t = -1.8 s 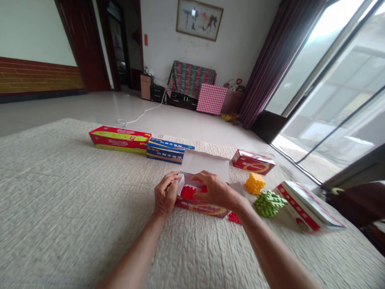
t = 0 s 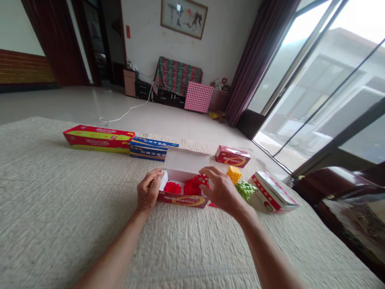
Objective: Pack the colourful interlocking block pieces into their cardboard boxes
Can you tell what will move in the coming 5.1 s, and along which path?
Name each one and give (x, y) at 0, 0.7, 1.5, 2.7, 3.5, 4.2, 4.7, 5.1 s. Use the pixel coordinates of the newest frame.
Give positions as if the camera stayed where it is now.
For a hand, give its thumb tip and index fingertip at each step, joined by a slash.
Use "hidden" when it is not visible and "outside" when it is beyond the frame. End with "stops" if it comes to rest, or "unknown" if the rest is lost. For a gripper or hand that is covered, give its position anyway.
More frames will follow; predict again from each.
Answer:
red cardboard box with gold swirl: (183, 186) (185, 186) (185, 186) (185, 186) (189, 203) (195, 232) (193, 227) (192, 226)
red triangular block piece: (202, 180) (193, 187) (193, 187) hidden hidden hidden hidden hidden
red triangular block piece: (213, 205) (213, 205) (220, 210) (191, 186) hidden hidden hidden hidden
left hand: (158, 177)/(163, 176) (158, 177)/(163, 175) (158, 178)/(163, 176) (160, 177)/(162, 173) (160, 193)/(162, 185) (168, 221)/(180, 211) (193, 221)/(199, 221) (196, 225)/(201, 222)
right hand: (205, 184)/(197, 174) (219, 194)/(218, 199) (221, 213)/(216, 209) (205, 177)/(202, 167) (223, 204)/(223, 185) (230, 229)/(231, 206) (220, 224)/(212, 229) (218, 226)/(213, 234)

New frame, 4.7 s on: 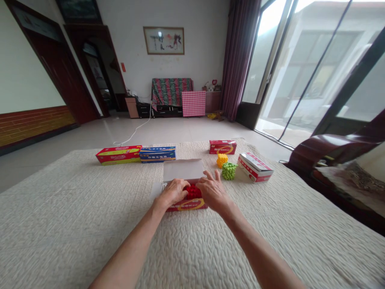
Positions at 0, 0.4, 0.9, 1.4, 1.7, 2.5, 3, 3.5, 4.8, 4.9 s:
left hand: (186, 191)/(191, 191) (188, 193)/(193, 192) (188, 192)/(192, 193) (193, 192)/(194, 191) (193, 192)/(193, 192) (153, 180)/(158, 178) (165, 187)/(162, 174) (166, 184)/(167, 178) (161, 196)/(165, 190) (161, 196)/(165, 191)
right hand: (202, 188)/(198, 192) (202, 190)/(200, 195) (206, 180)/(200, 180) (211, 184)/(205, 177) (210, 185)/(204, 178) (208, 180)/(206, 175) (204, 188)/(204, 171) (200, 191)/(202, 176) (201, 193)/(199, 190) (202, 192)/(199, 190)

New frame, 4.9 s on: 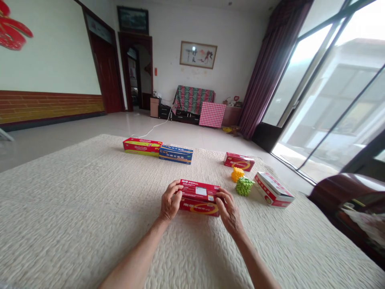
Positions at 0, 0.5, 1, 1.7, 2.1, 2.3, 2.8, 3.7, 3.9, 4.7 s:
red cardboard box with gold swirl: (199, 197) (198, 198) (199, 198) (206, 186) (209, 170) (210, 167) (208, 164) (207, 160) stops
left hand: (179, 191)/(183, 188) (179, 192)/(183, 189) (182, 193)/(184, 189) (190, 189)/(191, 177) (198, 173)/(198, 162) (198, 170)/(198, 159) (195, 167)/(196, 162) (201, 175)/(204, 169) stops
right hand: (218, 199)/(216, 196) (218, 200)/(215, 197) (217, 208)/(217, 196) (219, 197)/(220, 192) (219, 183)/(222, 174) (214, 182)/(213, 174) (210, 177)/(208, 171) (213, 173)/(214, 169) (211, 174)/(212, 169) (214, 170)/(212, 166)

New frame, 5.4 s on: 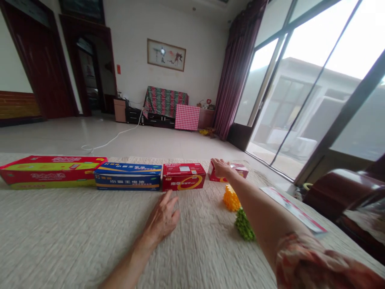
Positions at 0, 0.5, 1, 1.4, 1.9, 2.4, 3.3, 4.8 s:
red cardboard box with gold swirl: (229, 171) (234, 155) (176, 272) outside outside outside outside outside
left hand: (175, 208)/(178, 199) (174, 208)/(179, 202) (117, 231)/(134, 223) outside/(126, 253) outside/(126, 248) outside/(131, 242) outside/(125, 243) outside
right hand: (216, 172)/(210, 161) (223, 161)/(213, 145) outside/(116, 242) outside outside outside (210, 263)/(217, 232) outside/(216, 271)

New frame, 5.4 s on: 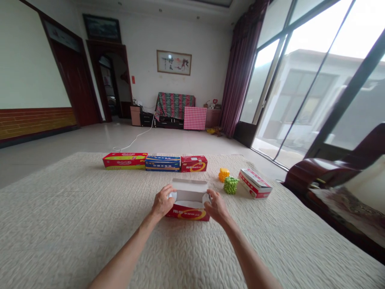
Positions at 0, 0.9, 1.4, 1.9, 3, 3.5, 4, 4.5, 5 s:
red cardboard box with gold swirl: (188, 202) (193, 186) (193, 185) (194, 186) (194, 186) (194, 186) (194, 184) stops
green triangular block piece: hidden hidden hidden (227, 178) (223, 193) stops
green square block piece: hidden hidden hidden hidden (229, 178) (229, 181) (212, 172) (192, 183) (189, 189)
left hand: (170, 198)/(177, 192) (179, 180)/(181, 177) (175, 180)/(179, 177) (176, 181)/(180, 177) (178, 180)/(181, 177) (176, 180)/(180, 177) (176, 179)/(180, 176) (186, 175)/(191, 175) (182, 175)/(188, 174)
right hand: (209, 203)/(205, 192) (213, 183)/(210, 179) (214, 183)/(211, 179) (225, 178)/(229, 172) (227, 190)/(228, 182) (230, 182)/(228, 179) (211, 175)/(211, 169) (191, 183)/(192, 182) (190, 181)/(193, 184)

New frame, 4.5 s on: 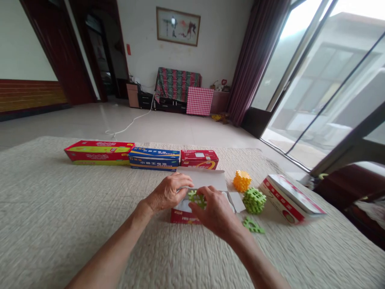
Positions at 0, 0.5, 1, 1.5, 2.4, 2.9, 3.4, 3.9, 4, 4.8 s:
green square block piece: (196, 198) (191, 205) stops
green square block piece: (256, 195) (256, 195) (256, 195) (253, 195) (197, 195) (208, 196) (210, 206) stops
green interlocking block piece: hidden hidden hidden hidden hidden hidden hidden (258, 197) (258, 197) (207, 193)
left hand: (187, 188)/(196, 189) (182, 185)/(191, 184) (182, 184)/(190, 184) (182, 184)/(189, 185) (180, 184)/(190, 183) (181, 185)/(190, 184) (181, 185)/(190, 184) (182, 184)/(189, 184) (183, 184)/(189, 184) (180, 179)/(186, 180)
right hand: (195, 203)/(196, 199) (194, 196)/(198, 202) (201, 197)/(201, 206) (252, 197)/(251, 188) (195, 197)/(197, 190) (203, 195)/(206, 191) (219, 186)/(218, 192) (273, 207)/(247, 188) (273, 207)/(245, 189) (214, 202)/(203, 186)

